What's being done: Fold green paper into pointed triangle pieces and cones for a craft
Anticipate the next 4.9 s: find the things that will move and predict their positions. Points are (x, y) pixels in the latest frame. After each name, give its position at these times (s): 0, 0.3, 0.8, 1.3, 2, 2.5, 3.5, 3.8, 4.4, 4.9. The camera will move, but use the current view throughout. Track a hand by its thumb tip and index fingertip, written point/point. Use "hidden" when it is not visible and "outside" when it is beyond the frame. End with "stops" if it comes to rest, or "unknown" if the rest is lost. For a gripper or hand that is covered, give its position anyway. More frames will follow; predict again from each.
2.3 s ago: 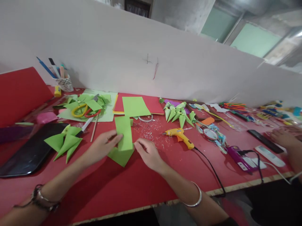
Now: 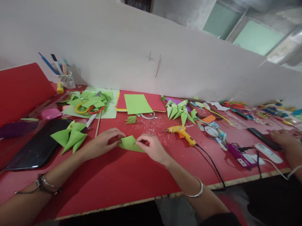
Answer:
green folded paper triangle: (130, 144) (133, 139) (138, 148) (142, 156) (133, 168) (132, 162) (133, 161) (133, 162) (130, 164) (130, 160)
left hand: (121, 141)/(125, 139) (120, 137)/(124, 130) (125, 145)/(128, 145) (124, 151)/(130, 155) (117, 173)/(128, 167) (120, 168)/(112, 176) (119, 166)/(133, 160) (121, 176)/(136, 162) (113, 179)/(132, 155) (111, 180)/(131, 154)
right hand: (137, 142)/(136, 145) (140, 139)/(141, 142) (142, 143)/(145, 147) (153, 152)/(147, 144) (147, 170)/(143, 170) (142, 163)/(147, 168) (142, 159)/(147, 164) (143, 159)/(146, 164) (143, 159)/(146, 164) (122, 192)/(117, 176)

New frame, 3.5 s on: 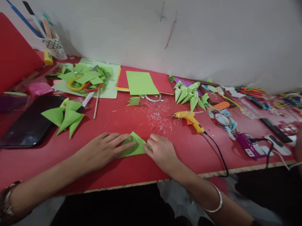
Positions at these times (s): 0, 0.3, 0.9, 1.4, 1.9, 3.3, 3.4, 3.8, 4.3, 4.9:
green folded paper triangle: (134, 146) (134, 147) (132, 148) (131, 145) (129, 148) (135, 140) (141, 139) (137, 150) (133, 142) (131, 147)
left hand: (120, 149)/(134, 144) (122, 159)/(138, 147) (113, 162)/(133, 139) (112, 162)/(133, 138) (112, 163)/(133, 139) (130, 154)/(140, 137) (137, 143)/(139, 138) (130, 133)/(126, 140) (114, 128)/(115, 126) unknown
right hand: (145, 144)/(149, 148) (146, 144)/(149, 148) (146, 144)/(148, 148) (123, 174)/(118, 159) (130, 177)/(128, 158) (148, 143)/(149, 144) (147, 139)/(148, 142) (149, 138)/(150, 144) (148, 131)/(148, 136) (151, 136)/(151, 141)

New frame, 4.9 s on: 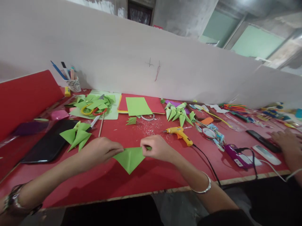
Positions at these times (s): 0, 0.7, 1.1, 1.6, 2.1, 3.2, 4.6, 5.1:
green folded paper triangle: (130, 158) (133, 157) (136, 148) (132, 138) (132, 137) (125, 129) (132, 132) (132, 132)
right hand: (146, 148)/(146, 152) (135, 147)/(135, 148) (143, 140)/(144, 144) (136, 135)/(136, 138) (131, 146)/(130, 137) (141, 142)/(134, 135) (138, 138)/(139, 137) (140, 138)/(145, 140)

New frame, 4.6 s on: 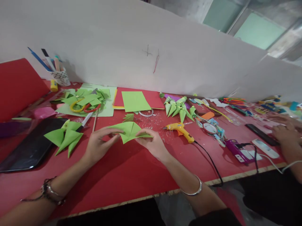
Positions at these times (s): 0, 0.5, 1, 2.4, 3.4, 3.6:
green folded paper triangle: (128, 131) (128, 131) (125, 126) (135, 141) (131, 139) (131, 140)
left hand: (118, 134)/(122, 133) (123, 138)/(123, 129) (125, 134)/(121, 141) (130, 142)/(128, 144) (129, 145)/(131, 148) (129, 146)/(131, 145)
right hand: (136, 139)/(137, 137) (138, 138)/(144, 140) (135, 139)/(136, 133) (130, 145)/(129, 147) (132, 143)/(129, 150) (133, 142)/(132, 146)

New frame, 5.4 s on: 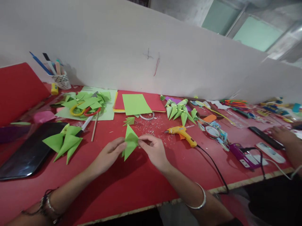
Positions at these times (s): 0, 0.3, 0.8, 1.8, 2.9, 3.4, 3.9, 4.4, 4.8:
green folded paper triangle: (131, 141) (131, 142) (130, 141) (130, 147) (126, 152) (126, 152) (128, 153) stops
left hand: (130, 145)/(132, 143) (132, 145)/(132, 154) (129, 144)/(126, 153) (130, 146)/(125, 156) (133, 154)/(134, 161) (133, 151)/(131, 167) (130, 150)/(128, 174) (131, 150)/(128, 165) (131, 149)/(130, 160)
right hand: (139, 141)/(137, 141) (138, 141)/(139, 144) (134, 145)/(138, 146) (132, 146)/(134, 152) (132, 148)/(135, 162) (132, 149)/(134, 162) (134, 149)/(138, 164) (134, 147)/(138, 161) (133, 149)/(134, 150)

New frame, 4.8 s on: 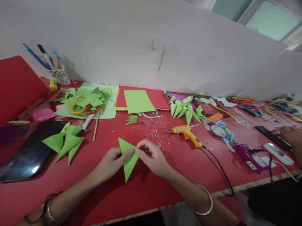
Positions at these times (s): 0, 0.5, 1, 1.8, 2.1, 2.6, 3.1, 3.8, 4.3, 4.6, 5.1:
green folded paper triangle: (129, 157) (129, 156) (131, 158) (130, 155) (130, 155) (130, 153) (127, 153) (131, 148) (132, 148) (131, 147) (130, 145)
left hand: (135, 151)/(133, 162) (126, 147)/(131, 148) (127, 150)/(130, 164) (134, 152)/(135, 162) (135, 153)/(135, 163) (132, 147)/(127, 162) (131, 143)/(129, 153) (132, 149)/(138, 160) (135, 156)/(138, 162) (136, 153)/(133, 162) (133, 150)/(129, 163)
right hand: (136, 152)/(137, 152) (133, 165)/(131, 153) (137, 151)/(137, 153) (136, 151)/(137, 156) (136, 150)/(141, 162) (139, 149)/(143, 161) (142, 150)/(131, 151) (139, 148)/(140, 151) (138, 149)/(139, 147) (137, 151)/(137, 146) (137, 150)/(137, 160)

